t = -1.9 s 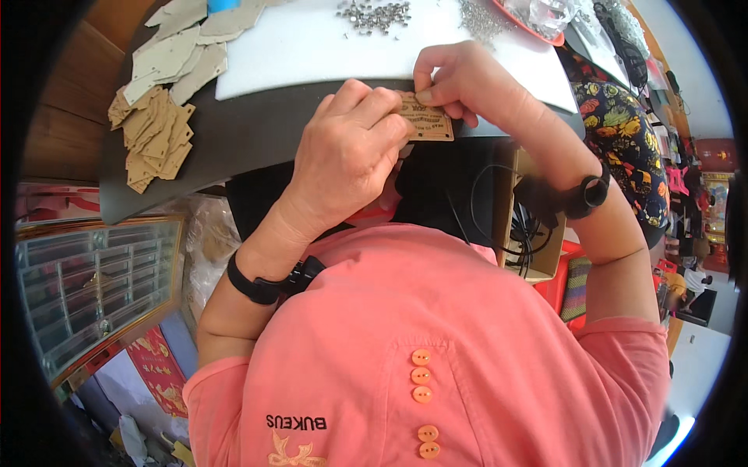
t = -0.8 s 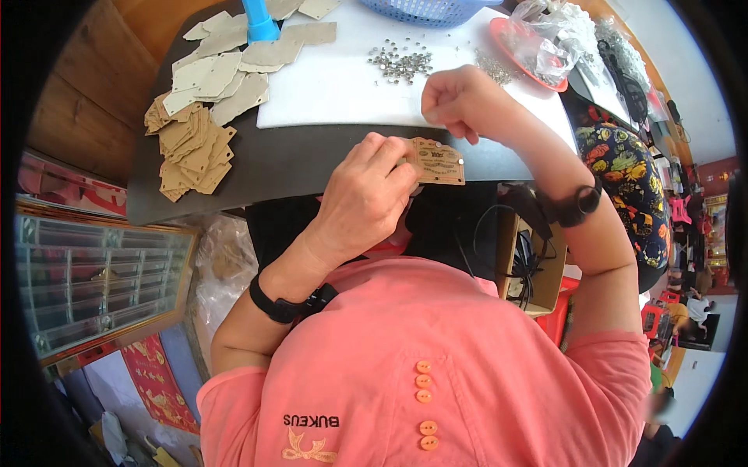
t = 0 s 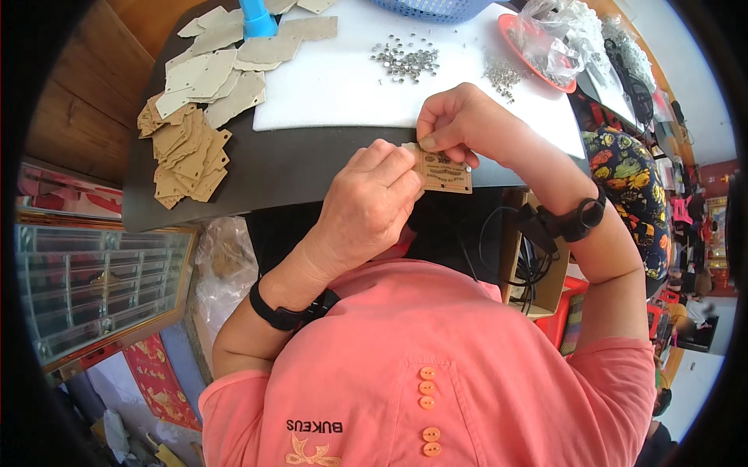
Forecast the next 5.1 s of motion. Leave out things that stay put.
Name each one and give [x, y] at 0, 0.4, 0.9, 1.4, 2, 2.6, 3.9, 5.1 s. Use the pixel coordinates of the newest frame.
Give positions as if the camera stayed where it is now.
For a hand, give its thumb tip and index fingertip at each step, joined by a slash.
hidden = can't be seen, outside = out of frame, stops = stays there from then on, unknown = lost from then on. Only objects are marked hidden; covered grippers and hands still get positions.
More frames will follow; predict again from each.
brown printed tag with rivets: [439, 169] [439, 171] [421, 159] [404, 152] [420, 159] [430, 167] hidden hidden
grey-beige card: hidden hidden hidden [270, 6] [270, 6] [270, 6] [270, 6] [299, 9]
left hand: [408, 191]/[417, 180] [408, 192]/[417, 181] [391, 177]/[399, 170] [396, 172]/[394, 126] [405, 181]/[413, 132] [412, 187]/[426, 121] [215, 45]/[215, 18] [186, 37]/[197, 21]
right hand: [428, 144]/[428, 145] [431, 146]/[431, 143] [411, 131]/[407, 126] [434, 181]/[428, 148] [447, 182]/[451, 144] [462, 179]/[460, 162] [268, 378]/[104, 309] [295, 4]/outside

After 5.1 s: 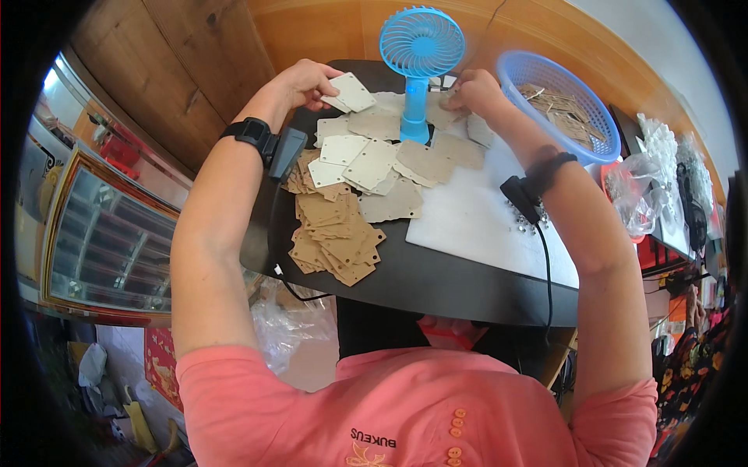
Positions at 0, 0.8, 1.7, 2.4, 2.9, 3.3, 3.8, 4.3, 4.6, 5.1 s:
cream cards with holes: [347, 92] [387, 149] [387, 149] [387, 149] [387, 149] [387, 149] hidden hidden hidden hidden
cream card with holes: hidden hidden hidden hidden hidden [354, 78] [391, 141] [382, 152] stops
grey-beige card: [444, 110] [442, 102] hidden hidden [437, 104] [459, 129] [424, 183] stops
left hand: [331, 92]/[342, 76] [362, 101]/[372, 84] [410, 66]/[409, 72] [416, 74]/[411, 64] [392, 41]/[395, 52] [346, 74]/[348, 77] [383, 160]/[382, 127] [367, 82]/[365, 74] [402, 87]/[417, 61] [413, 80]/[415, 68]
right hand: [442, 104]/[449, 93] [446, 152]/[445, 131] [439, 105]/[435, 94] [432, 119]/[433, 87] [449, 93]/[446, 86] [471, 120]/[468, 114] [437, 203]/[430, 180] [488, 251]/[483, 234] [488, 269]/[487, 256] [477, 283]/[482, 271]

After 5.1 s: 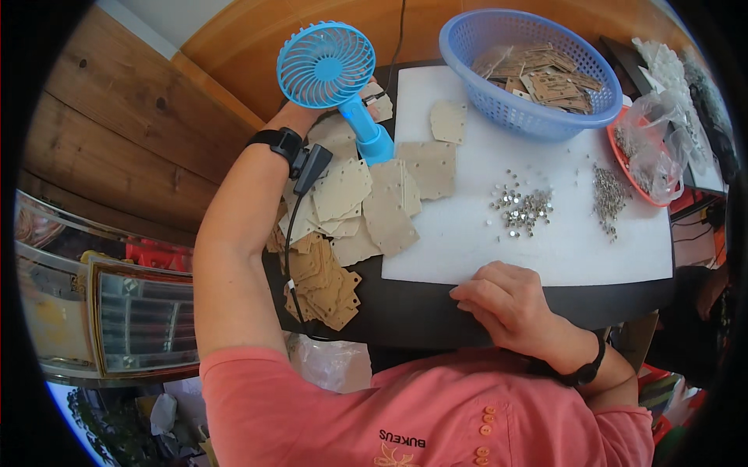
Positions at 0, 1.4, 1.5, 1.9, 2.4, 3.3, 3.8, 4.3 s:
pale beige card: [376, 103] [344, 234] [338, 244] hidden hidden hidden hidden hidden
left hand: [366, 91]/[368, 75] [353, 225]/[348, 194] [343, 234]/[335, 206] [331, 292]/[315, 271] [299, 246]/[282, 230] [328, 230]/[299, 195] [328, 239]/[334, 220] [459, 201]/[465, 188]
right hand: [469, 305]/[467, 296] [463, 281]/[460, 276] [468, 280]/[468, 276] [476, 274]/[476, 269] [480, 276]/[480, 270] [471, 284]/[475, 282] [539, 273]/[538, 266] [552, 263]/[549, 250]

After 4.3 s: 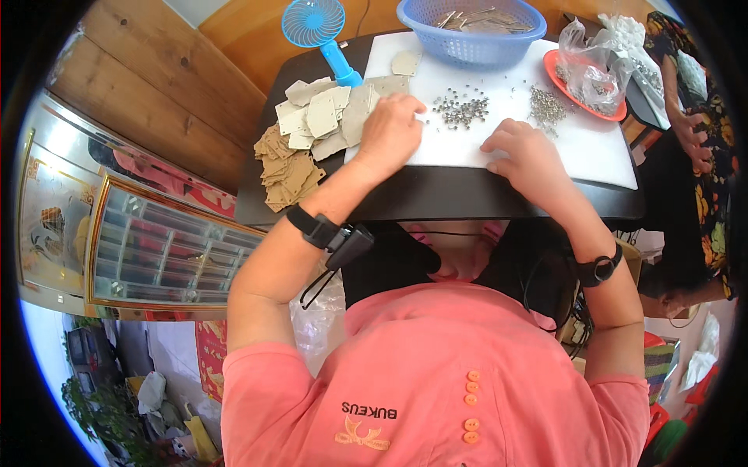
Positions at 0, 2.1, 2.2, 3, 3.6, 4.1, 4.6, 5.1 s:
brown printed tag: hidden [294, 160] [294, 158] [450, 151] [464, 158] [448, 149] [465, 153] [450, 140]
beige backing card with holes: [406, 63] [456, 170] [457, 170] [477, 153] [491, 158] [504, 144] [493, 150] [523, 143]
left hand: [412, 116]/[418, 108] [279, 152]/[275, 150] [278, 149]/[275, 148] [432, 160]/[430, 139] [450, 165]/[460, 144] [428, 155]/[427, 137] [468, 174]/[467, 151] [432, 153]/[429, 133]
right hand: [496, 158]/[491, 147] [468, 159]/[465, 157] [469, 159]/[466, 157] [487, 145]/[477, 140] [509, 157]/[495, 138] [530, 157]/[527, 133] [503, 172]/[510, 144] [553, 161]/[549, 133]

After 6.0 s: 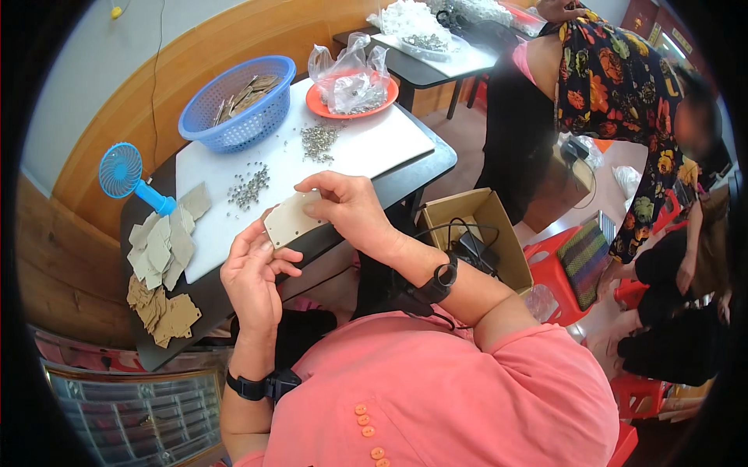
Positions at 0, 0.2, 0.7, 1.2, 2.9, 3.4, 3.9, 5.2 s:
brown printed tag: [267, 216] [272, 215] [262, 219] [258, 211] hidden [258, 222] [269, 232] hidden
beige backing card with holes: [294, 218] [288, 225] [283, 227] [279, 219] [277, 251] [270, 240] [273, 243] [285, 249]
left hand: [265, 240]/[269, 218] [271, 242]/[269, 221] [266, 244]/[262, 220] [262, 238]/[258, 215] [254, 236]/[275, 222] [233, 244]/[242, 230] [263, 257]/[258, 234] [278, 239]/[275, 221]
right hand: [310, 208]/[301, 190] [305, 215]/[296, 198] [304, 209]/[309, 206] [312, 201]/[313, 203] [288, 221]/[289, 214] [281, 226]/[274, 213] [292, 241]/[295, 227] [296, 224]/[294, 219]

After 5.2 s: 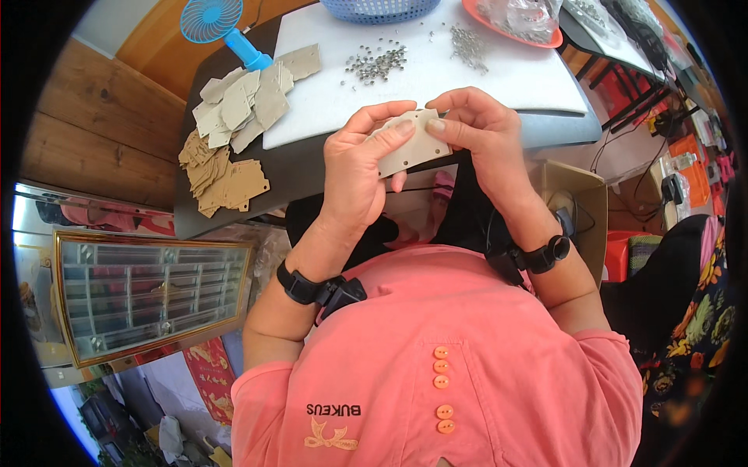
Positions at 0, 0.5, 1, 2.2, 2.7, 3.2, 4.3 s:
beige backing card with holes: [411, 142] [407, 136] [403, 131] [401, 122] [395, 121] [404, 123] [392, 119]
left hand: [410, 128]/[410, 107] [407, 122]/[406, 104] [409, 119]/[401, 112] [410, 113]/[407, 102] [401, 115]/[395, 106] [414, 121]/[406, 111] [400, 113]/[394, 106]
right hand: [435, 119]/[433, 113] [431, 117]/[430, 112] [435, 112]/[433, 112] [427, 108]/[423, 111] [466, 39]/[462, 38] [448, 42]/[446, 42] [457, 78]/[456, 72]

